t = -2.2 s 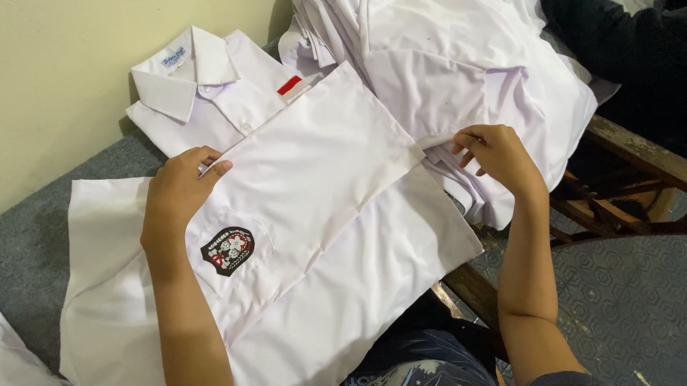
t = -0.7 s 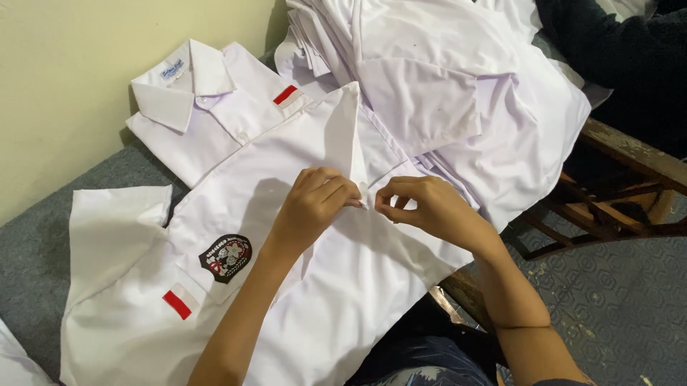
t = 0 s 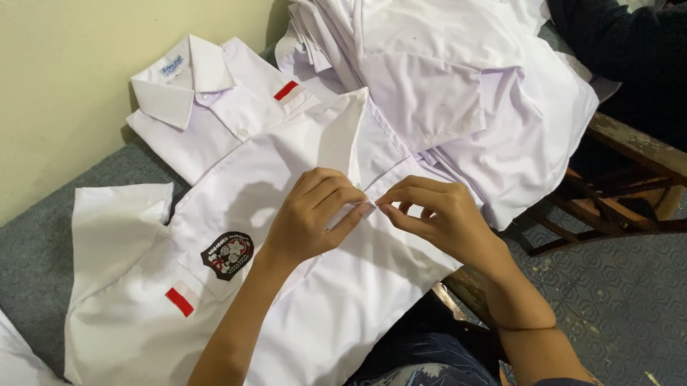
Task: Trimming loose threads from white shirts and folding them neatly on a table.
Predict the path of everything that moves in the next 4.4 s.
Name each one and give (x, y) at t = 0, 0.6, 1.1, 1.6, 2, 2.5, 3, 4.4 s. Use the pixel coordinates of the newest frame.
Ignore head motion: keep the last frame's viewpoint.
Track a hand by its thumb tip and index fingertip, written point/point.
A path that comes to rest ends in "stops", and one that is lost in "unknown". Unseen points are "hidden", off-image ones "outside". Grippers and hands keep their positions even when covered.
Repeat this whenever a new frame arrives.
white short-sleeved shirt with crest and flag patch: (286, 257) (285, 259) (285, 261) (289, 264) (289, 268) (275, 279) (258, 258) (267, 223)
black and pink thread snips: hidden hidden hidden (372, 154) (372, 154) (379, 151) (443, 144) (375, 229)
left hand: (369, 203)/(364, 202) (372, 205)/(368, 204) (352, 190)/(350, 190) (356, 197)/(352, 196) (350, 196)/(346, 197) (357, 213)/(355, 216) (367, 232)/(362, 227) (347, 227)/(362, 258)
right hand: (385, 207)/(381, 209) (389, 211)/(384, 209) (413, 172)/(424, 166) (344, 236)/(345, 228) (390, 159)/(391, 153) (376, 158)/(383, 153) (453, 171)/(434, 136) (416, 250)/(383, 246)

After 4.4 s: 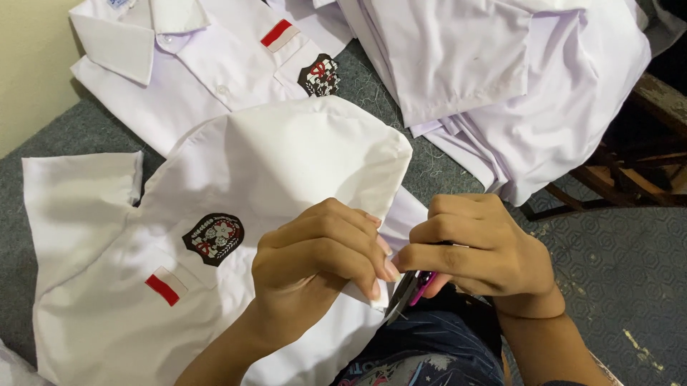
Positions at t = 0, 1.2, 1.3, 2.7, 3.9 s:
white short-sleeved shirt with crest and flag patch: (245, 252) (241, 254) (240, 254) (247, 252) (242, 266)
black and pink thread snips: (411, 291) (445, 276) (436, 275) (516, 276) (420, 217)
left hand: (360, 263)/(378, 295) (375, 262)/(388, 294) (389, 262)/(389, 285) (404, 255)/(400, 249) (360, 208)/(349, 191)
right hand: (450, 283)/(400, 261) (462, 270)/(427, 246) (459, 266)/(427, 239) (449, 257)/(455, 246) (431, 230)/(402, 187)

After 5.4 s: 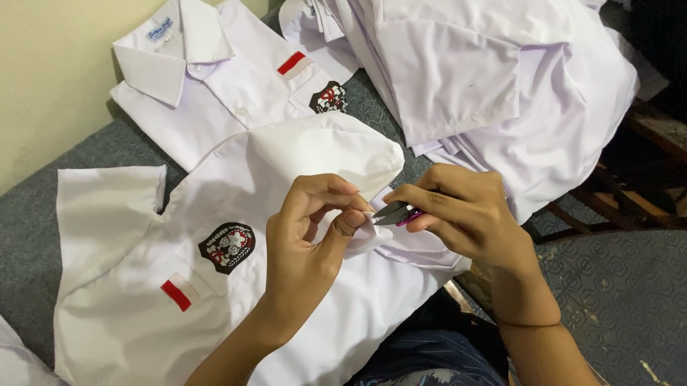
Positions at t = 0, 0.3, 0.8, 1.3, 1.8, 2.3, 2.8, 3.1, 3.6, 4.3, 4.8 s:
white short-sleeved shirt with crest and flag patch: (258, 263) (258, 264) (256, 267) (253, 268) (251, 273) (274, 286) (281, 265) (279, 263) (281, 271) (301, 264) (310, 277)
black and pink thread snips: (400, 213) (399, 216) (407, 213) (444, 149) (428, 168) (436, 189) (436, 189) (436, 189) (436, 189) hidden hidden
left hand: (363, 208)/(352, 193) (362, 210)/(350, 192) (363, 212)/(351, 193) (359, 214)/(345, 201) (374, 234)/(360, 204) (347, 229)/(349, 208) (212, 179)/(201, 165) (204, 175)/(201, 171) (189, 171)/(190, 157) (295, 342)/(289, 339) outside
right hand: (413, 225)/(392, 194) (411, 227)/(389, 197) (419, 219)/(395, 198) (451, 166)/(429, 134) (443, 173)/(431, 161) (419, 161)/(417, 153) (383, 118)/(394, 111) (388, 35)/(397, 36) (381, 88)/(394, 63) (469, 139)/(471, 148) (428, 183)/(438, 161)

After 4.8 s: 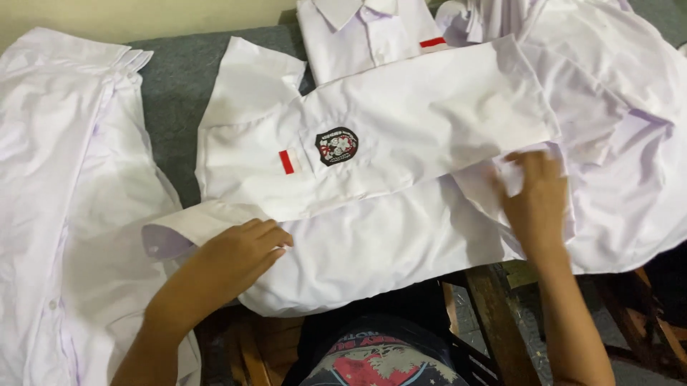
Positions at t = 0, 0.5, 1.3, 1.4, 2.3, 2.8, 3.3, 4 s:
white short-sleeved shirt with crest and flag patch: (370, 188) (367, 186) (378, 174) (379, 167) (403, 151) stops
left hand: (279, 257)/(286, 251) (229, 278)/(232, 246) (273, 180)/(254, 191) (282, 164)/(272, 165) (308, 112)/(303, 125) (323, 128)/(316, 126) (316, 133)/(305, 122) (324, 140)/(315, 132)
right hand: (493, 174)/(511, 160) (553, 159)/(564, 144) (277, 142)/(268, 135) (287, 127)/(277, 122) (331, 131)/(326, 123) (329, 125)/(328, 122) (326, 141)/(331, 137) (335, 140)/(331, 137)

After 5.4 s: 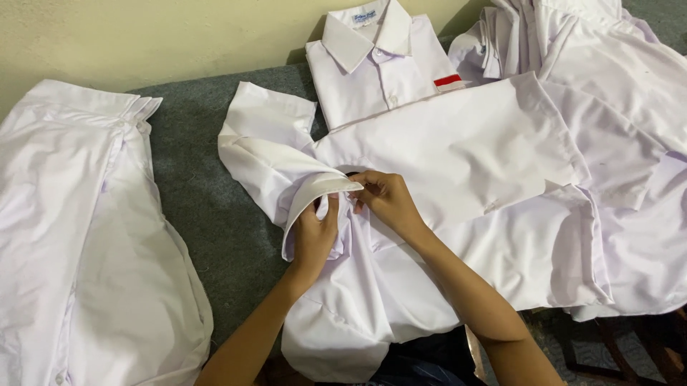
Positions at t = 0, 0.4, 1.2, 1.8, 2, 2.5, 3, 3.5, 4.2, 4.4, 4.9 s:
left hand: (334, 193)/(326, 177) (335, 192)/(324, 173) (347, 215)/(337, 208) (334, 146)/(341, 149) (351, 167)/(355, 173) (347, 178)/(346, 173) (373, 187)/(356, 173) (358, 195)/(353, 172) (308, 166)/(341, 165) (327, 173)/(349, 178) (339, 185)/(347, 190)
right hand: (352, 192)/(344, 184) (348, 192)/(342, 184) (352, 198)/(350, 183) (352, 188)/(355, 175) (356, 184)/(358, 173) (350, 190)/(359, 184) (356, 181)/(366, 187) (359, 172)/(363, 167) (369, 168)/(361, 164) (366, 183)/(359, 181) (362, 204)/(358, 200)

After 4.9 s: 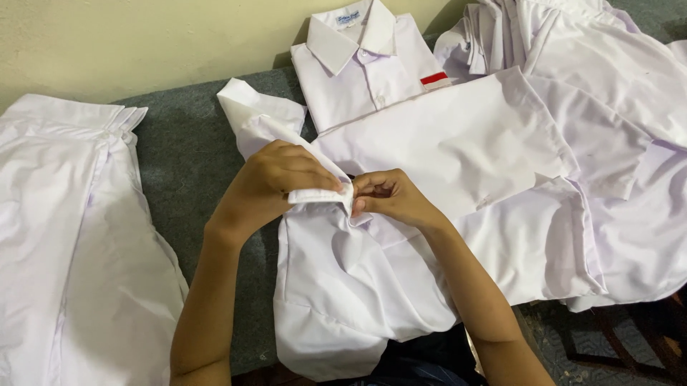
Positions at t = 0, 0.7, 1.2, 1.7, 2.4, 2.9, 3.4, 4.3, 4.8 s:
left hand: (327, 187)/(335, 192) (329, 167)/(306, 162) (334, 174)/(292, 213) (358, 168)/(328, 183) (363, 178)/(327, 190) (358, 178)/(333, 183) (354, 182)/(323, 189) (336, 177)/(310, 211) (342, 188)/(298, 222)
right hand: (352, 206)/(348, 202) (370, 168)/(361, 169) (358, 176)/(353, 177) (361, 179)/(361, 176) (358, 180)/(353, 177) (360, 181)/(356, 177) (355, 188)/(354, 180) (348, 202)/(348, 194) (342, 210)/(340, 198)

